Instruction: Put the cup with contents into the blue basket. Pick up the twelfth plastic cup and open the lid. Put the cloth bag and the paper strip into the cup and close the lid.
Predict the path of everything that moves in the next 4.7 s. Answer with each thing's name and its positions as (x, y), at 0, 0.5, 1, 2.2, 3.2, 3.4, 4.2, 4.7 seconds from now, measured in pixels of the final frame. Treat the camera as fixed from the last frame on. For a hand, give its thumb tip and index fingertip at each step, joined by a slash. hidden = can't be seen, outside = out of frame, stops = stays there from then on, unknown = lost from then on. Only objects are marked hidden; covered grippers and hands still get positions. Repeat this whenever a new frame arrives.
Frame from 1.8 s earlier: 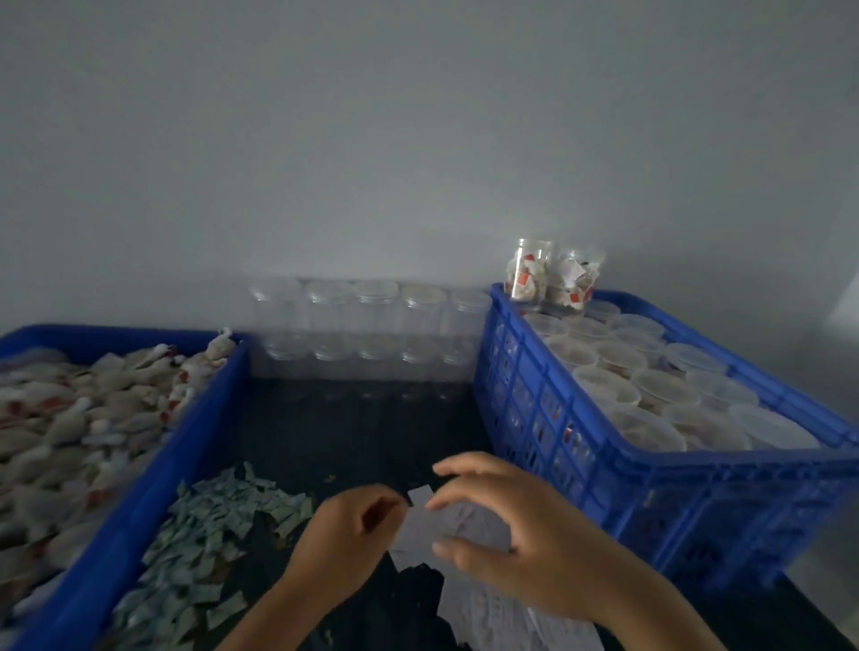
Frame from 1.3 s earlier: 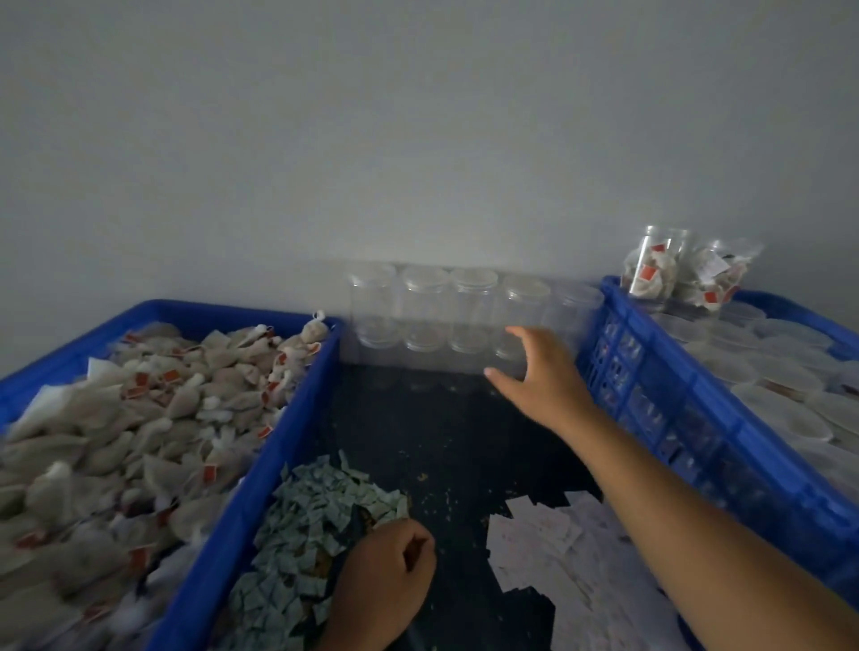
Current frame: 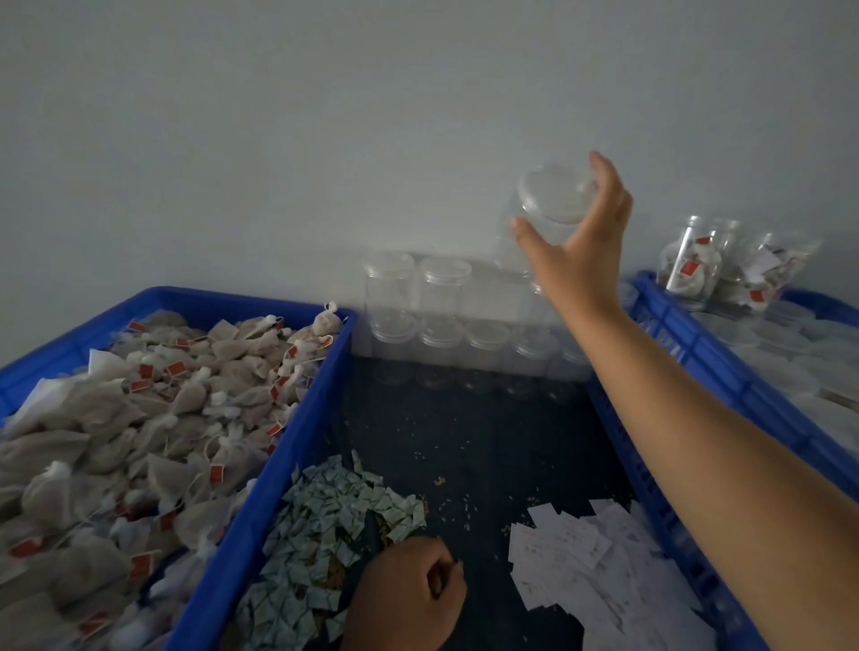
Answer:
clear plastic cup: (542, 231) (517, 592) (511, 622) outside outside outside (517, 642) (519, 645)
round translucent lid: (557, 193) (545, 568) (515, 579) (518, 624) outside stops
bunch of white cloth bags with red tags: hidden hidden hidden hidden hidden hidden (210, 485) (195, 471)
left hand: (462, 562)/(440, 580) (458, 569)/(437, 602) (457, 536)/(463, 537) outside/(539, 552) (441, 565)/(436, 549) (327, 470)/(331, 480) (221, 468)/(214, 483) (169, 421)/(176, 442)
right hand: (520, 219)/(594, 161) (490, 621)/(574, 539) outside/(541, 570) outside/(505, 579) outside/(532, 590) outside/(524, 588) outside/(524, 584) outside/(526, 582)

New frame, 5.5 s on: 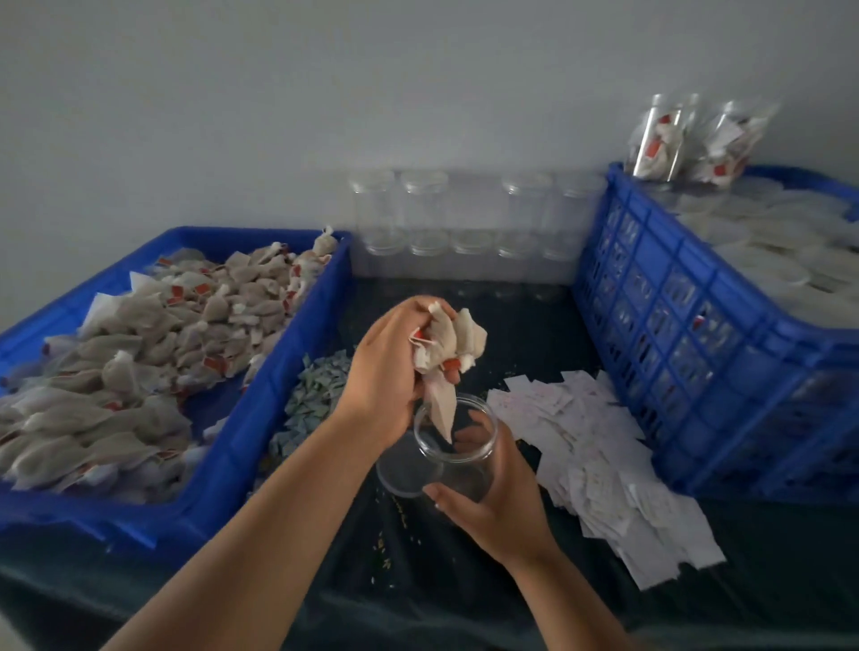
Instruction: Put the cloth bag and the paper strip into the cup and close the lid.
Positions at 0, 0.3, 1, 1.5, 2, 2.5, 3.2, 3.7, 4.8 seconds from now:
bunch of white cloth bags with red tags: (446, 352) (467, 381) (454, 415) (460, 399) (461, 450) stops
bunch of white cloth bags with red tags: hidden hidden hidden hidden hidden (257, 344) (254, 327) (386, 347) (439, 377)
left hand: (429, 317)/(455, 325) (445, 342)/(475, 350) (464, 377)/(476, 362) (461, 363)/(472, 353) (438, 376)/(451, 381) (251, 359)/(256, 335) (231, 316)/(226, 316) (373, 319)/(394, 322) (449, 344)/(449, 347)
right hand: (424, 484)/(463, 411) (428, 477)/(469, 411) (438, 472)/(481, 405) (436, 473)/(480, 406) (438, 477)/(475, 411) (433, 492)/(469, 414) (435, 475)/(468, 411) stops

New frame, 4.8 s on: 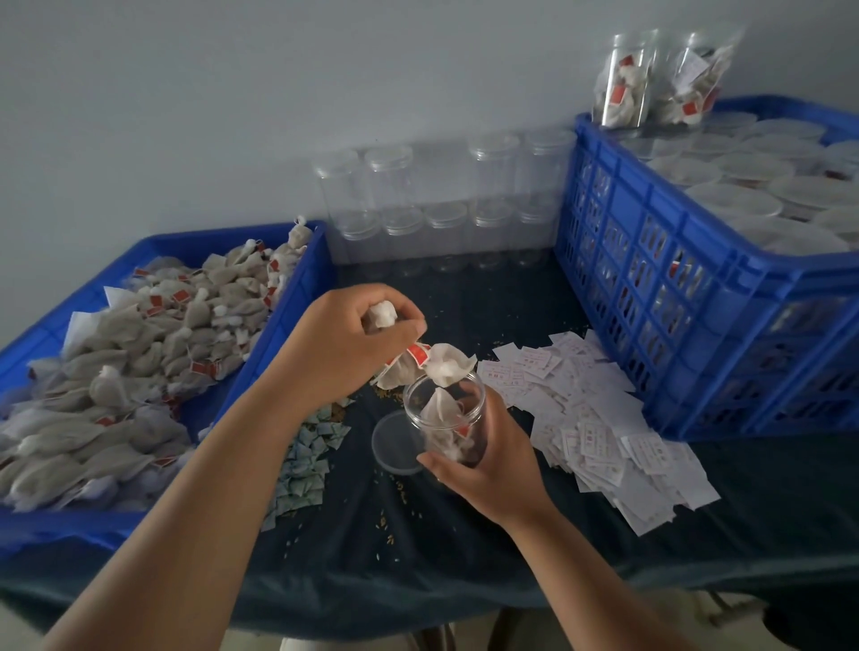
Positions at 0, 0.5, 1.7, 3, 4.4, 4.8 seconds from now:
clear plastic cup: (447, 421) (450, 416) (452, 415) (454, 414) (462, 405) (546, 412)
bunch of white cloth bags with red tags: (447, 427) (452, 435) (456, 435) (457, 435) (463, 427) (543, 432)
bunch of white cloth bags with red tags: (413, 354) (411, 356) (423, 352) (454, 407) (460, 400) (553, 405)
small green packet: hidden hidden hidden (392, 369) (470, 397) (560, 400)
left hand: (420, 320)/(421, 323) (420, 305)/(414, 310) (425, 330)/(425, 308) (390, 351)/(393, 364) (435, 352)/(445, 349) (493, 383)/(503, 373)
right hand: (420, 451)/(455, 385) (425, 447)/(457, 387) (426, 441)/(462, 381) (427, 447)/(465, 385) (431, 440)/(470, 371) (513, 440)/(563, 384)

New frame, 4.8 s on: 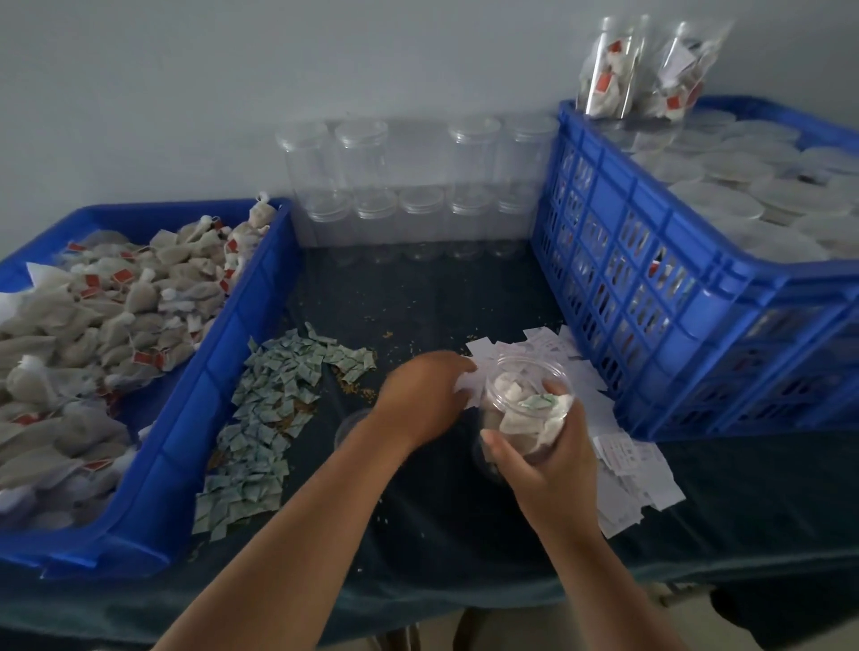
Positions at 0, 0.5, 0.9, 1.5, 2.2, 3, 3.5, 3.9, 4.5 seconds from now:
clear plastic cup: (521, 413) (512, 414) (508, 417) (503, 421) (490, 427) (449, 430) (438, 452) (454, 442) (443, 458)
round translucent lid: (353, 430) (353, 430) (353, 430) (353, 430) (353, 430) (349, 416) (397, 439) (418, 423) (411, 454)
bunch of white cloth bags with red tags: (517, 435) (508, 433) (505, 439) (499, 442) (490, 450) (442, 460) hidden hidden hidden
bunch of white cloth bags with red tags: (528, 407) (515, 406) (511, 410) (504, 414) (493, 423) (449, 429) hidden hidden hidden
small green packet: (536, 401) (524, 398) (521, 402) (517, 403) (517, 412) (476, 413) hidden hidden hidden
white paper strip: hidden hidden (464, 374) (451, 333) (485, 417) (443, 419) hidden hidden hidden
left hand: (466, 380)/(476, 369) (465, 403)/(457, 409) (463, 396)/(455, 406) (445, 342)/(437, 315) (412, 369)/(403, 333) (381, 386)/(384, 376) (467, 449)/(468, 392) (496, 443)/(461, 375) (491, 451)/(469, 445)
right hand: (485, 443)/(538, 384) (478, 439)/(521, 380) (477, 440)/(521, 380) (469, 445)/(513, 387) (458, 462)/(503, 389) (414, 461)/(453, 396) (395, 480)/(425, 404) (411, 468)/(427, 424) (400, 480)/(421, 420)

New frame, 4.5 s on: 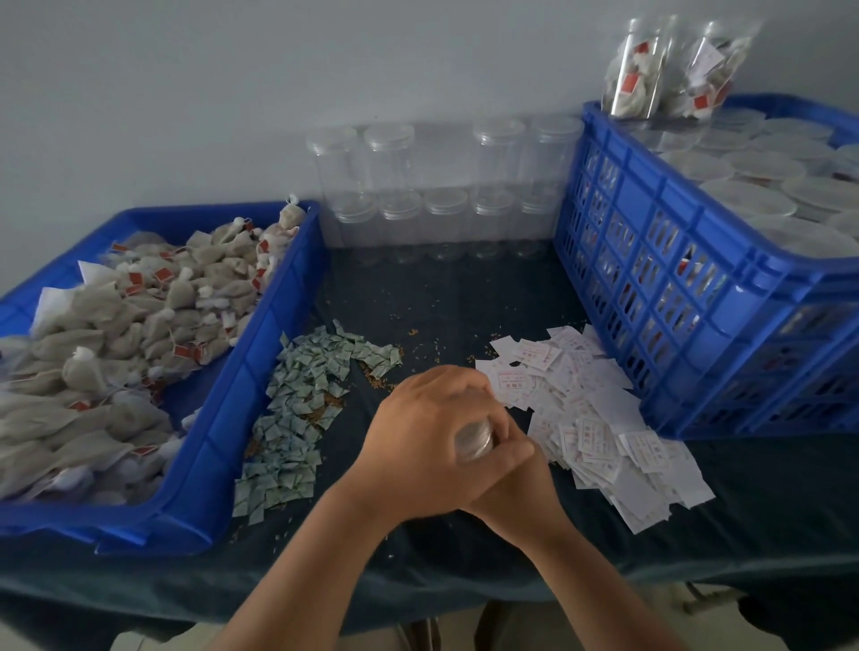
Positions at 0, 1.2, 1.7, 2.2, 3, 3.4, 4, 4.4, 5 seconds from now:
clear plastic cup: (472, 450) (479, 425) (474, 431) (483, 429) (477, 438) (465, 444) (669, 394) outside (789, 69)
round translucent lid: (466, 430) (475, 413) (468, 420) (477, 417) (474, 419) (467, 411) (731, 326) outside (815, 12)
bunch of white cloth bags with red tags: hidden hidden hidden hidden hidden hidden (652, 429) outside (778, 89)
bunch of white cloth bags with red tags: hidden hidden hidden hidden hidden hidden (683, 396) outside (792, 53)
left hand: (523, 442)/(500, 436) (520, 412)/(476, 367) (506, 434)/(481, 399) (528, 419)/(487, 383) (534, 446)/(489, 376) (507, 440)/(490, 372) (711, 274)/(701, 296) (796, 189)/(833, 218) (728, 201)/(789, 208)
right hand: (431, 471)/(451, 413) (422, 464)/(445, 415) (428, 474)/(465, 397) (422, 465)/(444, 416) (429, 478)/(458, 406) (434, 470)/(459, 406) (629, 410)/(733, 284) outside (758, 49)/(834, 19)

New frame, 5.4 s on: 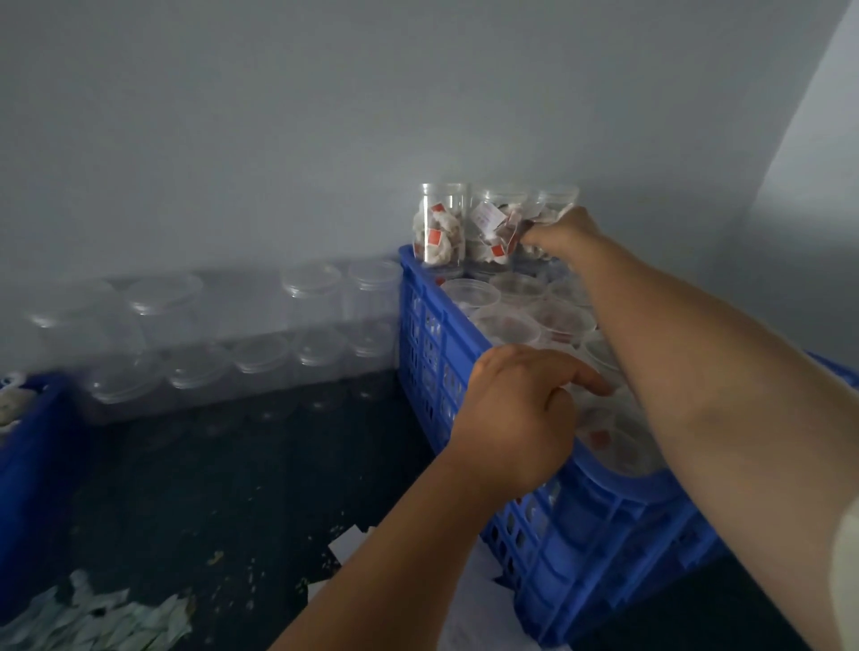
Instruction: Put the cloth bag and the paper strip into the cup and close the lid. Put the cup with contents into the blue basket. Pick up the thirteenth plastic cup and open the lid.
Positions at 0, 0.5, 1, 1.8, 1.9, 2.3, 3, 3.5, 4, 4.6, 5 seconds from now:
clear plastic cup: (315, 310) (315, 310) (315, 310) (315, 310) (315, 310) (306, 318) (259, 577) outside outside outside outside
round translucent lid: (311, 279) (311, 279) (311, 279) (311, 279) (311, 279) (297, 287) (263, 520) outside outside outside outside
left hand: (541, 387)/(592, 382) (539, 383)/(597, 391) (400, 464)/(416, 479) (180, 650)/outside (178, 649)/outside outside (181, 650)/outside outside outside outside outside
right hand: (514, 236)/(548, 232) (597, 164)/(597, 178) (489, 608)/(469, 605) (270, 346)/(301, 286) (268, 327)/(295, 268) (290, 312)/(290, 293) (251, 600)/(269, 538) outside outside outside outside

